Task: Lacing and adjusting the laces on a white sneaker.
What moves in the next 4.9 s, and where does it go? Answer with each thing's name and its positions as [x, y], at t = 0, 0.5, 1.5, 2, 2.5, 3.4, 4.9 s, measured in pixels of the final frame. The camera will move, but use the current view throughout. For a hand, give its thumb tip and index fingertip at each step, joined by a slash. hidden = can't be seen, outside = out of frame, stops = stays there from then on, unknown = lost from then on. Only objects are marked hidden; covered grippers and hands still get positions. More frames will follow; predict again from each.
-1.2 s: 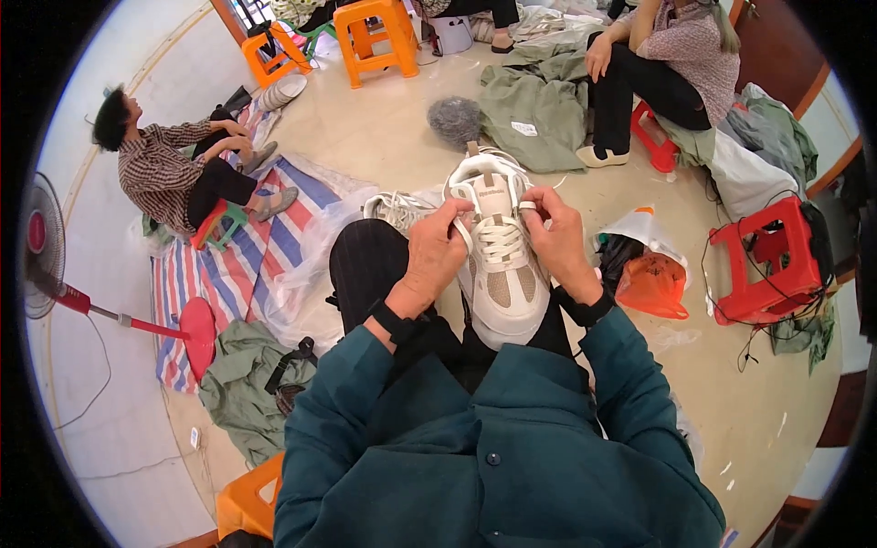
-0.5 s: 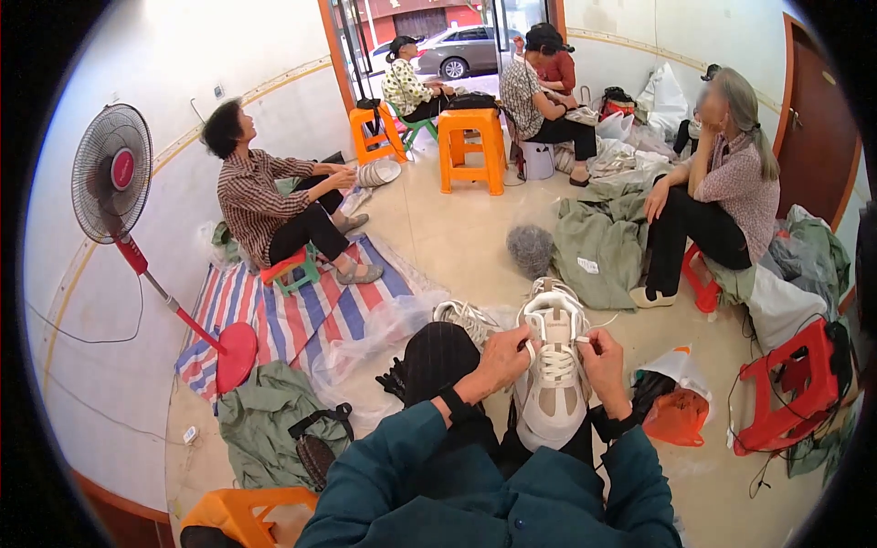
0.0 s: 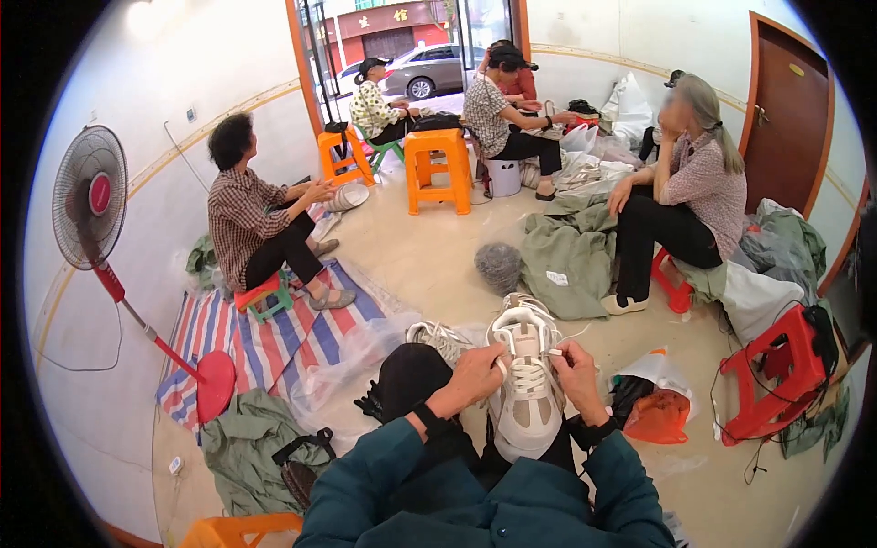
white shoelace: [528, 373] [527, 372] [527, 370] [526, 372] [525, 374] [521, 374] [503, 367]
left hand: [506, 359]/[501, 359] [507, 359]/[502, 358] [503, 362]/[512, 353] [505, 361]/[507, 359] [509, 367]/[508, 359] [510, 357]/[510, 353] [545, 402]/[549, 392]
right hand: [553, 356]/[554, 355] [551, 354]/[554, 351] [550, 355]/[545, 351] [548, 359]/[547, 357] [544, 354]/[544, 353] [526, 342]/[529, 342] [525, 340]/[530, 339]

